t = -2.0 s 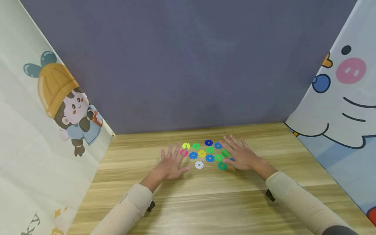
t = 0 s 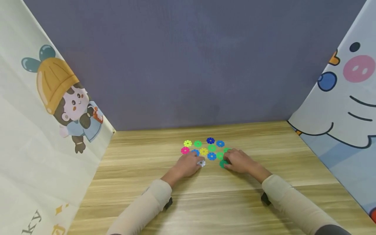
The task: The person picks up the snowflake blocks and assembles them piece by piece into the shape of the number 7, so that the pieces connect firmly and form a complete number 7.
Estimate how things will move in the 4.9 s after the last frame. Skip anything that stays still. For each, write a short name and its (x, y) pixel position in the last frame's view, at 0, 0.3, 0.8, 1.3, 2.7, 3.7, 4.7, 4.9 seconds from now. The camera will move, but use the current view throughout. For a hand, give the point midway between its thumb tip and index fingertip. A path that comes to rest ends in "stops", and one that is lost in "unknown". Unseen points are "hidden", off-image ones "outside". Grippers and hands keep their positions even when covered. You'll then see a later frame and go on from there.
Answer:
dark green snowflake block: (224, 164) (224, 164) (225, 164) (224, 164) (217, 162) (213, 163) (214, 165) (212, 163)
right hand: (227, 166) (227, 166) (227, 165) (227, 165) (218, 162) (215, 162) stops

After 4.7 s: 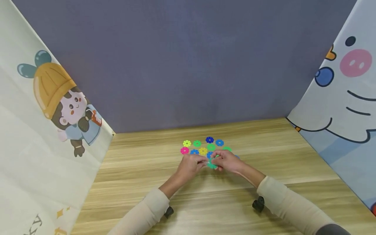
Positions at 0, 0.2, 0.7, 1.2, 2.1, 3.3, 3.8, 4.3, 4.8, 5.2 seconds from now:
dark green snowflake block: (213, 164) (211, 162) (210, 162) (209, 162) (209, 161) (205, 164) stops
blue snowflake block: hidden hidden hidden hidden hidden hidden (233, 158) (234, 158) (233, 156) (222, 157)
right hand: (213, 163) (213, 160) (212, 160) (209, 160) (211, 158) (227, 157) (235, 159) (236, 160) (234, 157) (225, 159)

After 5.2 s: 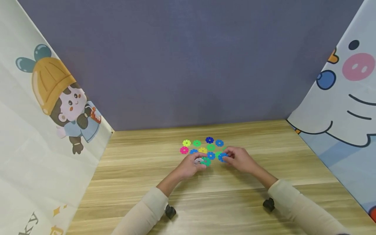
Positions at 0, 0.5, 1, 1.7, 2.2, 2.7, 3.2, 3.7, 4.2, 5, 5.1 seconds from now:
dark green snowflake block: (206, 161) (206, 161) (206, 162) (206, 162) (205, 162) (205, 163) (204, 163) (204, 163) (199, 164) stops
blue snowflake block: (223, 157) (215, 160) (213, 160) (213, 160) (212, 159) (211, 161) (211, 161) (211, 161) (206, 162) stops
right hand: (225, 159) (217, 162) (215, 162) (214, 162) (213, 163) (213, 165) (213, 165) (215, 164) (218, 157) (221, 156) (221, 156)

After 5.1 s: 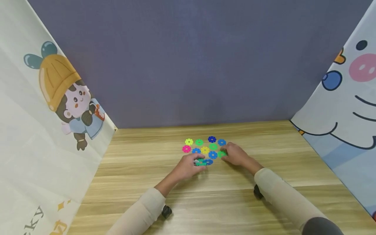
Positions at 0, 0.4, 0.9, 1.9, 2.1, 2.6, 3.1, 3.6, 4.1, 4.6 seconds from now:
light green snowflake block: (222, 154) (224, 155) (221, 159) (218, 162) (216, 163) (218, 162) (217, 162) (217, 162) (215, 163) (213, 163)
right hand: (223, 155) (226, 154) (223, 158) (219, 161) (218, 161) (220, 160) (218, 159) stops

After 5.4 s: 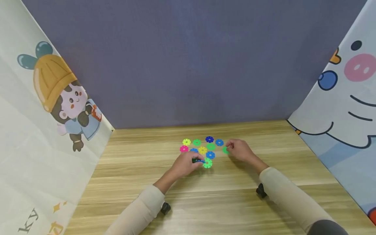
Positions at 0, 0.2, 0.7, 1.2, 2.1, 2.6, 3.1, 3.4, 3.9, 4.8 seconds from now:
light green snowflake block: (226, 150) (226, 150) (226, 149) (227, 149) (221, 156) (217, 158) (214, 159) (213, 158) (210, 155) (209, 158)
right hand: (229, 149) (228, 149) (229, 150) (230, 149) (226, 156) (220, 158) (218, 161) (217, 161) (213, 158) (214, 157)

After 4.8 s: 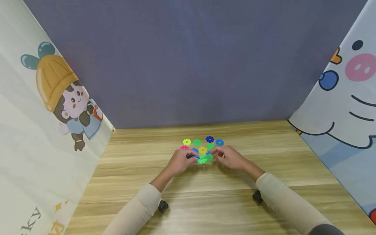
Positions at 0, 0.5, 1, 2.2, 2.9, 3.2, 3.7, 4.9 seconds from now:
blue snowflake block: (196, 157) (195, 159) (197, 159) (199, 161) (197, 160) (198, 159) (199, 159) (200, 150)
light green snowflake block: (202, 160) (202, 161) (203, 162) (205, 163) (203, 162) (204, 161) (205, 161) (206, 152)
light green snowflake block: (209, 158) (209, 159) (210, 160) (212, 161) (210, 161) (211, 160) (211, 160) (211, 150)
blue snowflake block: (209, 153) (209, 153) (211, 154) (216, 157) (218, 157) (218, 159) (218, 159) (217, 148)
left hand: (200, 160) (199, 161) (202, 161) (203, 163) (202, 162) (202, 162) (203, 161) (204, 153)
right hand: (214, 157) (213, 155) (212, 154) (217, 155) (220, 157) (220, 158) (220, 158) (217, 148)

